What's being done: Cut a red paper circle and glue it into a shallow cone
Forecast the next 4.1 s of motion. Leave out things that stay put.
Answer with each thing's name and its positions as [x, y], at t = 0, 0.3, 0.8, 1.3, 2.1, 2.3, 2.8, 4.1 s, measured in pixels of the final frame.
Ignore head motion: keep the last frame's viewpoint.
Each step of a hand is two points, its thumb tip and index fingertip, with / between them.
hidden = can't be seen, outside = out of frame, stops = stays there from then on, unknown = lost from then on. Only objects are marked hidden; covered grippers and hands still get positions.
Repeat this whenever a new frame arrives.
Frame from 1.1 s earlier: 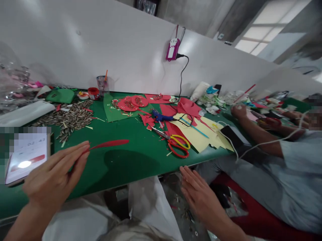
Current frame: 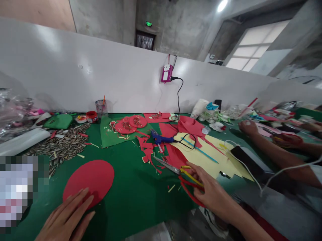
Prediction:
scissors with red and yellow handles: [181, 173] [199, 165] [197, 162] stops
bunch of red paper scraps: [146, 149] [146, 149] [146, 150] [152, 156] [165, 156] [165, 159] [163, 151] [166, 152]
left hand: [89, 219]/[94, 196] [89, 220]/[95, 198] [93, 219]/[96, 198] [92, 220]/[96, 200] [89, 227]/[95, 204] [90, 227]/[95, 202] [90, 224]/[95, 204] [104, 224]/[108, 200]
right hand: [199, 186]/[186, 163] [210, 176]/[202, 160] [158, 156]/[154, 145] [153, 168]/[149, 157] [172, 166]/[171, 157] [165, 186]/[160, 174] [157, 170]/[155, 158] [185, 216]/[177, 200]

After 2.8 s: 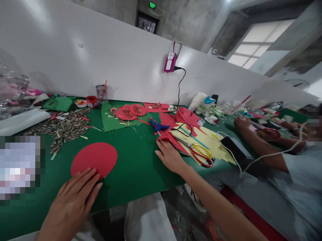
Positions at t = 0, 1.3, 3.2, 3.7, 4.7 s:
red paper circle: [95, 161] [95, 161] [110, 155] [107, 155] [107, 155]
left hand: [100, 191]/[102, 177] [113, 191]/[115, 174] [123, 170]/[124, 159] [126, 171]/[126, 159] [114, 136]/[115, 134]
right hand: [157, 153]/[156, 143] [180, 189]/[174, 176] [170, 176]/[163, 161] [109, 129]/[111, 122] [125, 153]/[123, 141]

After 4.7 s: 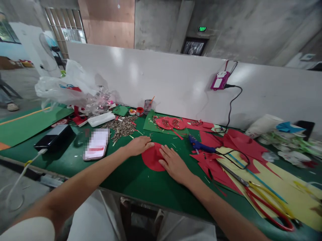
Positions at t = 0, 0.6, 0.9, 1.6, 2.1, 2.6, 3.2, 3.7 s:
left hand: [155, 142]/[154, 141] [131, 119]/[136, 121] [144, 130]/[146, 132] [156, 154]/[145, 154] [148, 147]/[140, 149] [154, 149]/[148, 149] [158, 157]/[156, 156] [163, 152]/[164, 152]
right hand: [160, 160]/[159, 150] [152, 141]/[151, 138] [159, 143]/[157, 137] [189, 182]/[184, 172] [161, 146]/[153, 139] [209, 212]/[196, 199] [194, 238]/[191, 215] [275, 202]/[266, 195]

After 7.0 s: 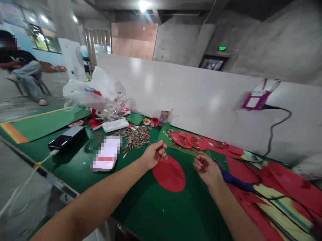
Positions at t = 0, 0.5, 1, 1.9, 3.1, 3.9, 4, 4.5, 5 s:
thin red ribbon: [183, 149] [176, 146] [163, 158] [189, 174] [194, 188] [173, 170] [172, 174] [186, 196] [179, 196]
left hand: [163, 140]/[164, 147] [150, 133]/[153, 136] [164, 143]/[165, 146] [173, 150]/[178, 160] [167, 148]/[168, 151] [168, 151]/[167, 151] [169, 154]/[167, 151] [169, 161]/[167, 158] [169, 160]/[168, 159]
right hand: [200, 156]/[201, 154] [202, 157]/[203, 155] [190, 161]/[192, 150] [191, 174]/[186, 174] [208, 174]/[199, 168] [177, 183]/[182, 190] [177, 192]/[183, 199] [184, 186]/[192, 196] [176, 182]/[175, 185]

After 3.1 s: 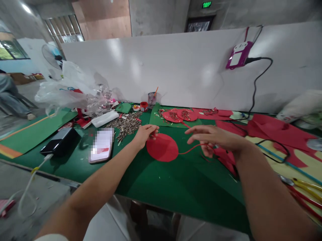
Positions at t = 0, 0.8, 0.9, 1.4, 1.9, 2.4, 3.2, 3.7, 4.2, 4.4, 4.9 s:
thin red ribbon: [185, 152] [164, 143] [164, 146] [179, 161] [175, 162] [172, 163] [160, 153] [161, 155] [192, 153] stops
left hand: [157, 126]/[158, 128] [158, 128]/[158, 128] [160, 130]/[158, 129] [162, 137]/[160, 135] [161, 136]/[161, 135] [158, 138]/[158, 138] [158, 141]/[157, 139] [154, 140]/[158, 137] [157, 140]/[158, 140] [156, 138]/[158, 139] [155, 136]/[155, 137]
right hand: [194, 137]/[187, 135] [168, 151]/[174, 156] [168, 159]/[175, 163] [174, 153]/[184, 159] [169, 152]/[170, 154] [167, 155]/[163, 155] [165, 157]/[167, 157] [163, 166]/[162, 162] [165, 163]/[165, 166] [168, 160]/[167, 164] [167, 161]/[166, 164]

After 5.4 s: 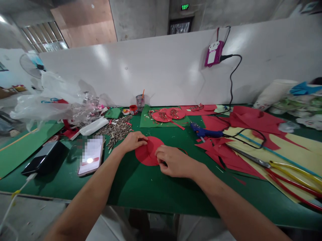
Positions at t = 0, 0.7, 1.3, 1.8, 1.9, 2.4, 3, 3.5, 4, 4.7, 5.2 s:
right hand: [163, 163]/[162, 166] [160, 164]/[153, 162] [156, 170]/[148, 165] [156, 169]/[148, 165] [155, 169]/[149, 166] [156, 169]/[149, 166] [156, 168]/[149, 166] [158, 171]/[149, 165] [158, 172]/[149, 163] [163, 163]/[155, 158] [162, 165]/[156, 162]

